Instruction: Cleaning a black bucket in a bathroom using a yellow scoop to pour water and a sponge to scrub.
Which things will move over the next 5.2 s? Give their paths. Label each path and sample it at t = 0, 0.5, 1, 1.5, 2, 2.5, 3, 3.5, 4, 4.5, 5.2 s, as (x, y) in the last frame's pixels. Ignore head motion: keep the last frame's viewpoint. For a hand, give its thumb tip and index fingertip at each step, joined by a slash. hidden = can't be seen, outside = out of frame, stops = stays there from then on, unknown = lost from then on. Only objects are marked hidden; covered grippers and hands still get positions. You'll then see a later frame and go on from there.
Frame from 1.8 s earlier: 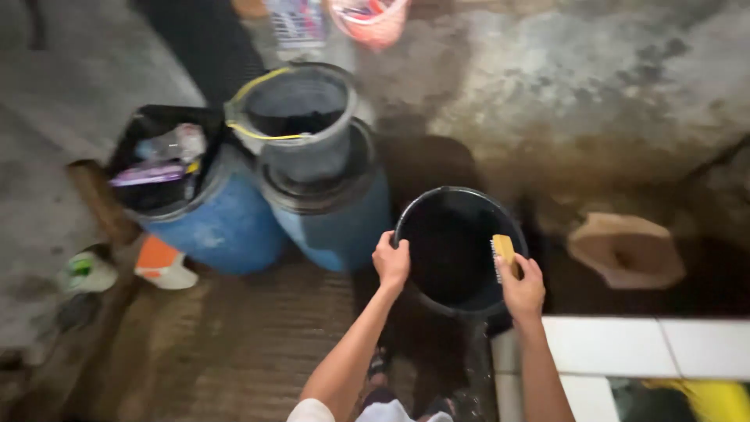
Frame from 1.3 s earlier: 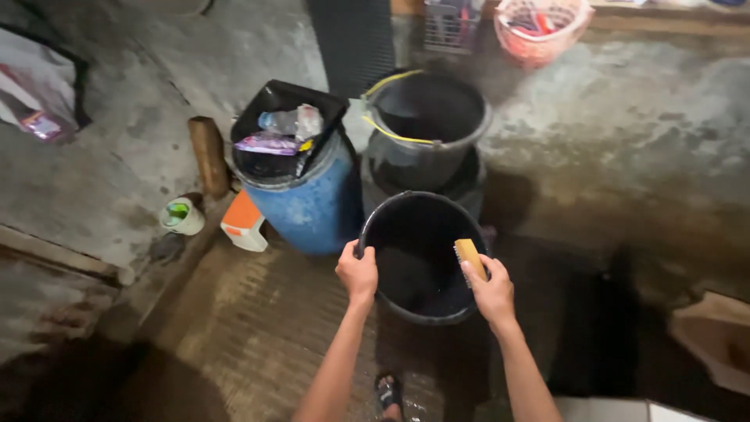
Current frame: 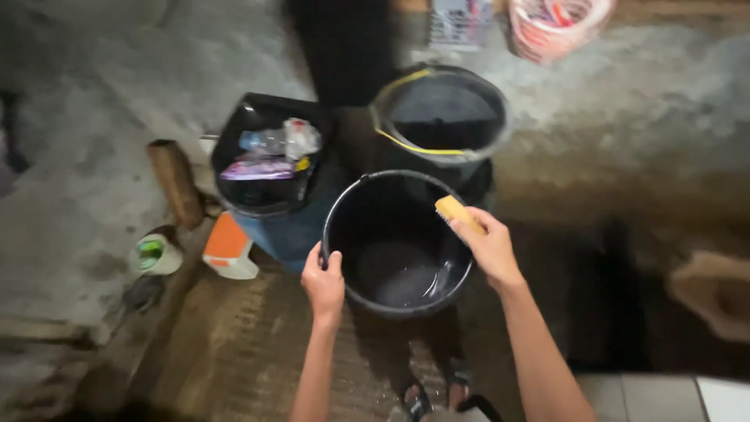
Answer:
black plastic bucket: (398, 243) (545, 265) (696, 349) (730, 341) outside outside (738, 327) outside outside outside outside
yellow scrub brush: (457, 215) (608, 260) (714, 299) outside outside outside (692, 308) (711, 310) outside outside outside
left hand: (335, 249)/(323, 239) (494, 301)/(501, 274) (674, 384)/(654, 369) (679, 313)/(665, 289) (720, 312)/(731, 318) outside/(749, 325) (700, 288)/(696, 295) (721, 288)/(719, 297) (735, 292)/(741, 282) (747, 315)/(736, 300) outside
right hand: (455, 222)/(457, 211) (599, 270)/(613, 262) (715, 305)/(731, 303) outside outside outside outside outside outside outside outside

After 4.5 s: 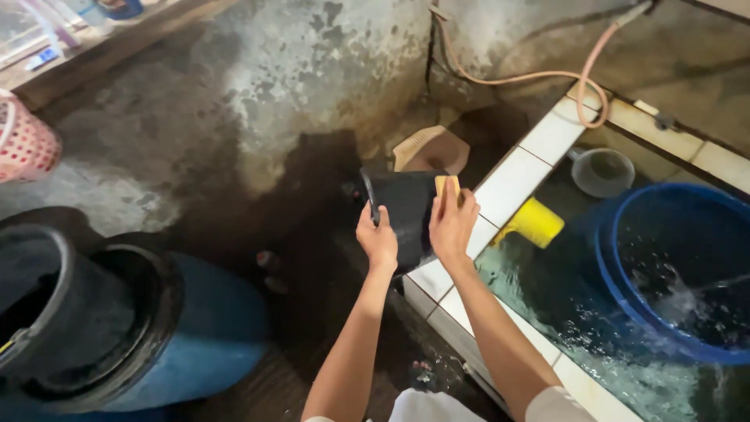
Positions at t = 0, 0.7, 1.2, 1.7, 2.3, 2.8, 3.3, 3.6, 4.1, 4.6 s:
black plastic bucket: (410, 218) (429, 218) (419, 225) (412, 223) (412, 221) (410, 219) (431, 231) (423, 229) (412, 223) (422, 224)
yellow scrub brush: (446, 190) (404, 203) (430, 215) (459, 204) (490, 213) (449, 200) (409, 228) (449, 214) (430, 219) (402, 226)
left hand: (382, 206)/(375, 199) (392, 208)/(392, 204) (400, 210)/(404, 209) (391, 205)/(397, 208) (365, 208)/(386, 213) (379, 211)/(397, 216) (388, 213)/(412, 217) (378, 212)/(400, 212) (374, 212)/(390, 209) (373, 211)/(403, 210)
right hand: (431, 205)/(442, 185) (405, 218)/(408, 194) (425, 230)/(426, 208) (447, 221)/(453, 199) (474, 227)/(491, 208) (442, 217)/(448, 198) (409, 245)/(409, 224) (444, 231)/(446, 214) (430, 237)/(434, 216) (405, 245)/(406, 223)

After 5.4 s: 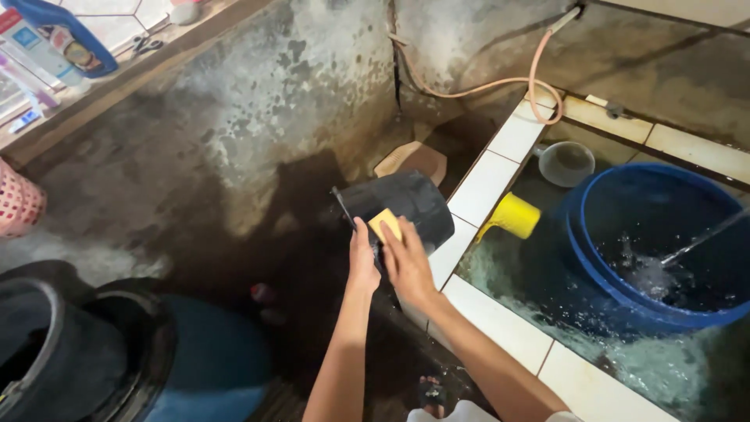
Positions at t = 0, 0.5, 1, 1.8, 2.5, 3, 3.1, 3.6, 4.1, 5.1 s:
black plastic bucket: (397, 218) (394, 217) (385, 228) (399, 219) (404, 214) (391, 216) (391, 217) (392, 220) (405, 212) (398, 213)
yellow scrub brush: (386, 226) (374, 233) (446, 199) (389, 224) (382, 231) (435, 195) (451, 188) (415, 209) (397, 237) (502, 261)
left hand: (357, 219)/(373, 214) (346, 220)/(370, 218) (334, 220)/(365, 209) (354, 216)/(376, 214) (359, 214)/(387, 215) (366, 217)/(377, 206) (376, 222)/(375, 206) (355, 216)/(369, 209) (365, 217)/(380, 212) (359, 205)/(371, 201)
right hand: (392, 243)/(392, 221) (383, 249)/(384, 226) (434, 219)/(441, 198) (396, 243)/(397, 224) (389, 249)/(387, 227) (425, 214)/(431, 198) (439, 206)/(446, 189) (415, 227)/(420, 209) (403, 250)/(404, 231) (511, 252)/(493, 253)

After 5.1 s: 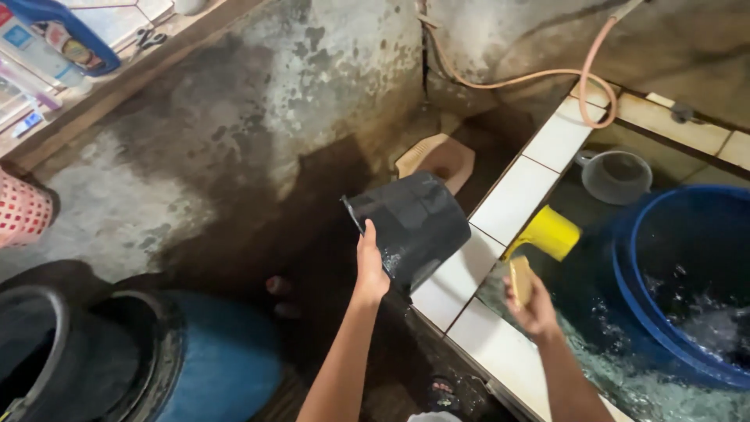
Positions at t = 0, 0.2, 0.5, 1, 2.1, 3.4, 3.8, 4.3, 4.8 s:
black plastic bucket: (409, 230) (411, 225) (417, 232) (424, 236) (404, 263) (398, 245) (408, 229) stops
yellow scrub brush: (520, 280) (442, 223) (434, 211) (408, 241) (447, 243) (462, 215) (391, 255) (401, 242) (424, 215)
left hand: (368, 220)/(382, 214) (376, 216)/(389, 211) (376, 220)/(396, 213) (380, 235)/(405, 229) (357, 243)/(382, 236) (356, 229)/(377, 225) (358, 222)/(386, 221) (360, 218)/(384, 217) (362, 218)/(386, 215)
right hand: (531, 272)/(511, 270) (456, 231)/(446, 223) (430, 222)/(440, 201) (410, 255)/(419, 232) (435, 258)/(447, 239) (449, 228)/(461, 207) (390, 271)/(394, 246) (399, 259)/(405, 234) (416, 235)/(426, 211)

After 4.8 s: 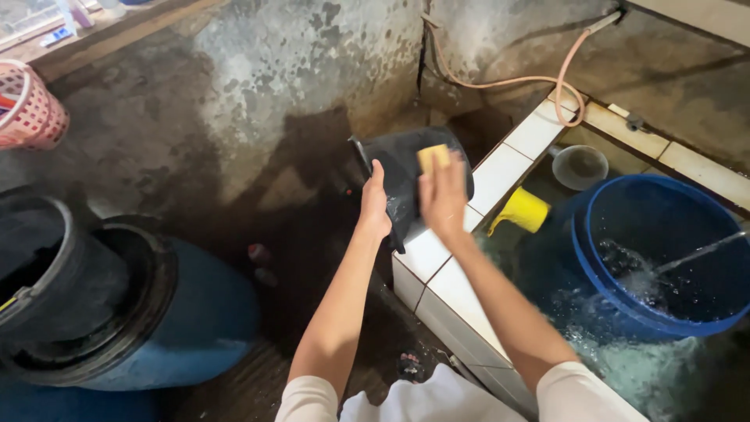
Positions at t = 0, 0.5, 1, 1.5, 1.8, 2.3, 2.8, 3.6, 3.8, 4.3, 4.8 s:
black plastic bucket: (412, 183) (405, 183) (423, 182) (428, 180) (419, 178) (423, 185) (425, 187) (425, 184) (420, 188) (422, 183) (407, 197)
yellow scrub brush: (434, 159) (424, 176) (404, 178) (421, 173) (452, 167) (404, 187) (417, 180) (396, 196) (424, 183) (400, 205) (445, 177)
left hand: (375, 160)/(393, 166) (372, 159)/(387, 160) (381, 163)/(402, 165) (384, 165)/(400, 168) (386, 170)/(397, 165) (372, 169)/(396, 171) (371, 168)/(398, 172) (374, 169)/(403, 177) (374, 166)/(395, 168) (367, 168)/(391, 168) (347, 172)/(377, 173)
right hand: (424, 177)/(435, 155) (418, 193)/(425, 169) (403, 194)/(408, 169) (415, 192)/(423, 167) (441, 185)/(453, 163) (403, 205)/(408, 178) (418, 199)/(429, 174) (395, 216)/(397, 187) (422, 201)/(433, 177) (401, 224)/(404, 198) (434, 198)/(447, 176)

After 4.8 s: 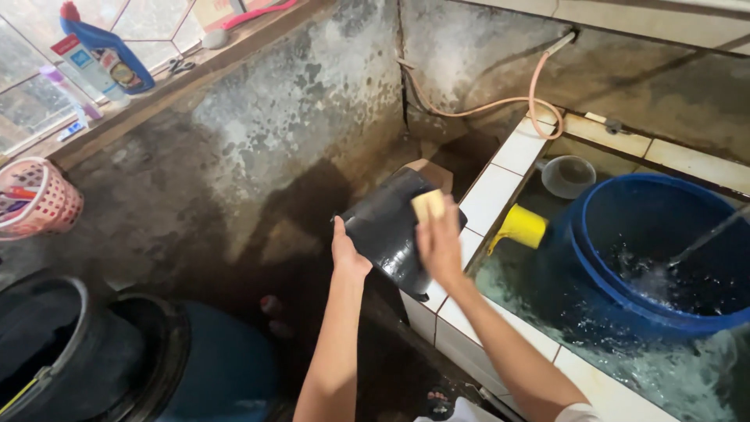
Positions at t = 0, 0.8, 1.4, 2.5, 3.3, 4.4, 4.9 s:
yellow scrub brush: (428, 206) (375, 244) (380, 225) (452, 196) (426, 200) (372, 243) (388, 225)
left hand: (338, 215)/(367, 211) (342, 215)/(371, 211) (349, 213)/(377, 212) (359, 217)/(382, 212) (355, 220)/(376, 213) (348, 217)/(381, 221) (359, 215)/(371, 211)
right hand: (421, 227)/(429, 205) (382, 261)/(374, 236) (386, 244)/(387, 216) (444, 209)/(452, 187) (418, 218)/(424, 195) (379, 261)/(367, 237) (390, 243)/(387, 219)

